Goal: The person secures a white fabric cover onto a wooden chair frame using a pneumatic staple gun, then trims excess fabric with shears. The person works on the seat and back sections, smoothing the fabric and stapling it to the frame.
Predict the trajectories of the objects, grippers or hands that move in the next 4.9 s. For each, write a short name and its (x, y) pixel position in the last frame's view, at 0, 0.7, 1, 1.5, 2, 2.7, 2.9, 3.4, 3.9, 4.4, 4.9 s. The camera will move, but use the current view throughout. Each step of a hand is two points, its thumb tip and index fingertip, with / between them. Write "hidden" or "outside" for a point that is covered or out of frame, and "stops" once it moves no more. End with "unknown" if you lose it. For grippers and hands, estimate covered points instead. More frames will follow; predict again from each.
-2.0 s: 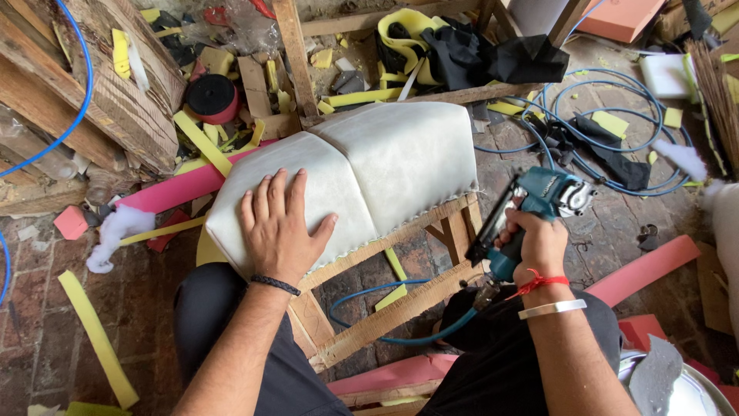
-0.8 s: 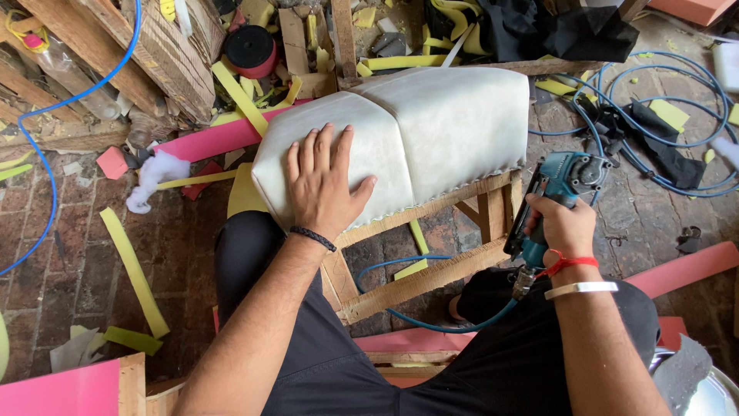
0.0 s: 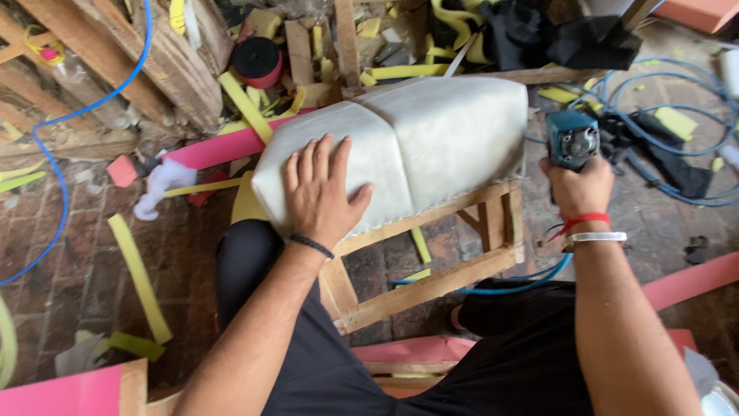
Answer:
wooden stool frame with white cushion: (395, 183) (393, 186) (387, 184) (362, 202) (374, 209) (444, 145) (435, 154) (424, 152) (392, 168) (398, 170) (426, 149)
blue pneumatic staple gun: (573, 156) (545, 170) (540, 167) (506, 152) (515, 188) (612, 184) (569, 193) (519, 196) (433, 201) (526, 181) (507, 204)
left hand: (368, 185)/(343, 137) (368, 184)/(344, 136) (360, 179)/(332, 132) (251, 151)/(249, 179) (272, 179)/(249, 191) (338, 125)/(336, 139) (343, 127)/(352, 143) (336, 122)/(334, 123) (337, 157)/(336, 109) (324, 224)/(306, 190) (388, 157)/(388, 137)
right hand: (544, 162)/(556, 159) (528, 170)/(537, 167) (520, 166)/(523, 162) (487, 153)/(491, 155) (481, 181)/(483, 175) (584, 198)/(588, 198) (563, 206)/(565, 196) (502, 210)/(508, 199) (417, 221)/(425, 206) (535, 198)/(510, 157) (514, 222)/(502, 192)

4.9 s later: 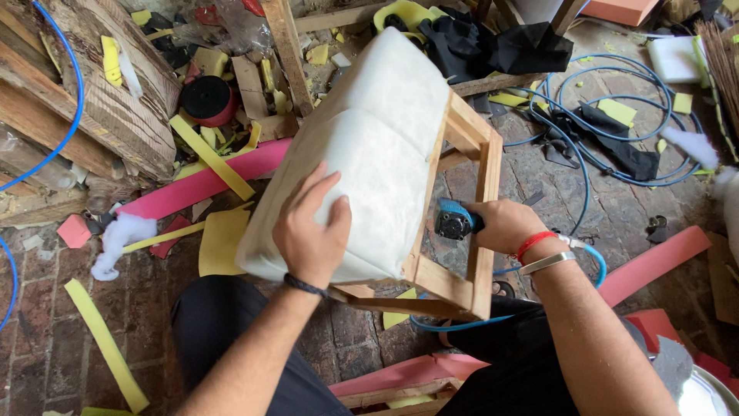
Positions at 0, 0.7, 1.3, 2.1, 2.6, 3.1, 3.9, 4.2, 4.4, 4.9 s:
wooden stool frame with white cushion: (375, 185) (354, 202) (357, 209) (356, 220) (348, 214) (345, 218) stops
blue pneumatic staple gun: (468, 221) (511, 161) (490, 180) (498, 209) (491, 212) (508, 229) (504, 235) (505, 244) (497, 243) (498, 240)
left hand: (339, 197)/(336, 178) (253, 208)/(244, 193) (221, 212)/(232, 199) (185, 198)/(193, 182) (433, 174)/(417, 92) (450, 205)/(453, 105) (450, 206)/(459, 111) (444, 210)/(458, 113) stops
right hand: (477, 238)/(462, 209) (492, 164)/(498, 161) (470, 186)/(479, 178) (472, 212)/(486, 209) (469, 216)/(487, 213) (491, 234)/(494, 236) (490, 241)/(489, 237) (490, 247)/(489, 239) (483, 249)/(481, 244) (482, 246)/(481, 239)

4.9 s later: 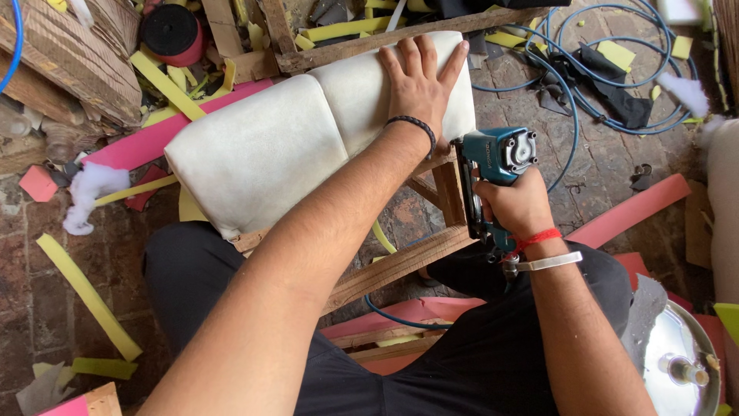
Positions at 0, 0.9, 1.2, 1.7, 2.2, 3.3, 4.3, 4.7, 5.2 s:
wooden stool frame with white cushion: (335, 164) (333, 167) (334, 162) (336, 170) (336, 171) (335, 170) (346, 189) stops
blue pneumatic staple gun: (493, 181) (492, 185) (514, 173) (477, 184) (474, 187) (499, 194) (524, 176) (527, 181) (496, 198)
left hand: (438, 147)/(461, 35) (421, 155)/(454, 46) (424, 142)/(428, 21) (411, 127)/(438, 29) (417, 157)/(439, 43) (406, 171)/(440, 53) (479, 199)/(473, 149) (441, 233)/(449, 193) (493, 151)/(493, 134)
right hand: (477, 187)/(476, 180) (473, 187)/(472, 182) (486, 181)/(491, 179) (458, 187)/(460, 198) (456, 192)/(453, 189) (485, 194)/(475, 180) (528, 187)/(503, 159) (541, 191)/(516, 170) (512, 202)/(485, 184)

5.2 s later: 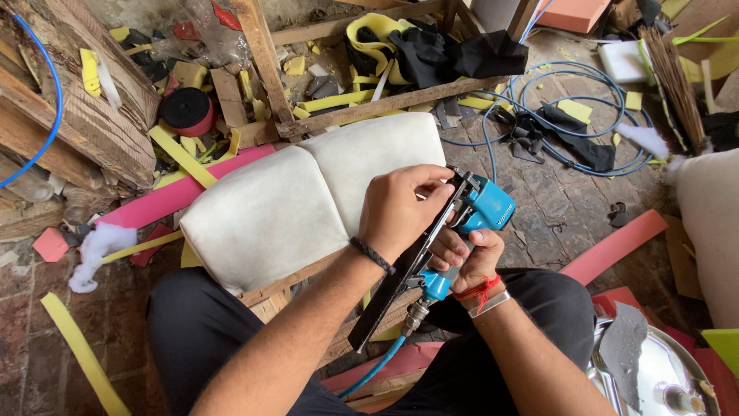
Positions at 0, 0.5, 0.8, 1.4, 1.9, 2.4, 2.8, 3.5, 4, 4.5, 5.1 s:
blue pneumatic staple gun: (460, 229) (454, 229) (453, 227) (468, 219) (462, 221) (453, 222) (432, 229) (455, 246) (439, 252) (439, 252) (423, 255)
left hand: (449, 188)/(448, 175) (440, 182)/(437, 180) (423, 174)/(417, 173) (351, 261)/(352, 257) (349, 259)/(347, 257) (357, 250)/(370, 252) (362, 223)/(383, 224) (387, 190)/(379, 124) (382, 215)/(402, 138) (380, 220)/(390, 133) (369, 223)/(397, 145)
right hand: (476, 233)/(452, 219) (468, 233)/(440, 220) (468, 232)/(440, 219) (486, 228)/(462, 214) (478, 229)/(455, 214) (470, 230)/(447, 209) (443, 231)/(420, 218) (438, 255)/(439, 263) (424, 260)/(424, 263) (424, 265)/(417, 251) (410, 268)/(408, 254)

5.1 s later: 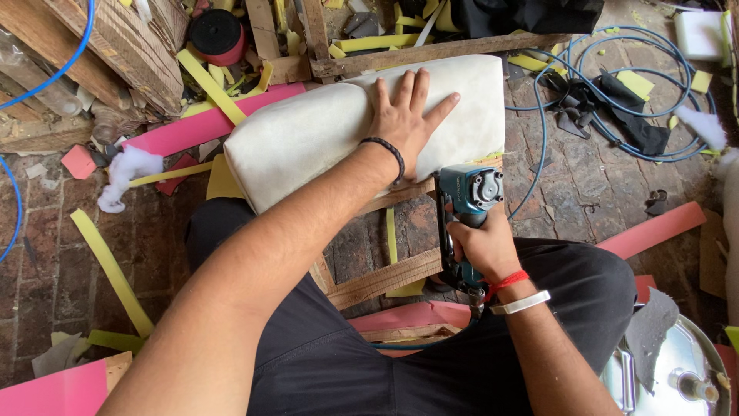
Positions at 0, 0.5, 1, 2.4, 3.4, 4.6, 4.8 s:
blue pneumatic staple gun: (466, 215) (455, 220) (447, 222) (514, 210) (521, 204) (526, 199) (525, 199)
left hand: (411, 175)/(455, 94) (407, 155)/(458, 95) (398, 172)/(442, 83) (393, 121)/(362, 79) (399, 177)/(398, 137) (403, 184)/(416, 151) (403, 185)/(417, 150)
right hand: (451, 226)/(451, 211) (442, 231)/(437, 226) (434, 234)/(428, 223) (495, 209)/(489, 197) (504, 201)/(499, 191) stops

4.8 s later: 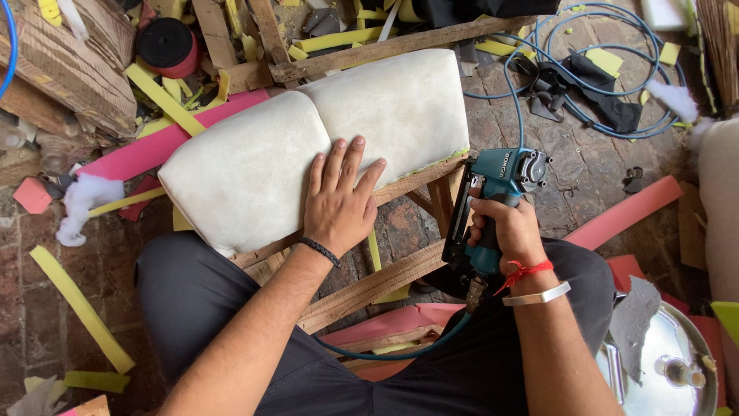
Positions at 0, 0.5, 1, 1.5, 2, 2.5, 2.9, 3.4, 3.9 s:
blue pneumatic staple gun: (497, 202) (497, 203) (490, 199) (493, 204) (494, 206) (494, 204) (491, 200) (444, 220) (392, 239)
left hand: (371, 196)/(381, 160) (371, 195)/(383, 160) (446, 154)/(465, 123) (459, 135)/(461, 138) (459, 130)/(457, 130) (458, 132)/(461, 136) (277, 97)/(258, 97) (323, 184)/(272, 94) (334, 209)/(299, 93)
right hand: (476, 201)/(471, 194) (476, 200)/(470, 192) (471, 197)/(468, 191) (470, 199)/(470, 196) (471, 198)/(471, 195) (470, 196)/(470, 195) (468, 199)/(466, 193) (419, 227)/(418, 213) (374, 254)/(368, 237)

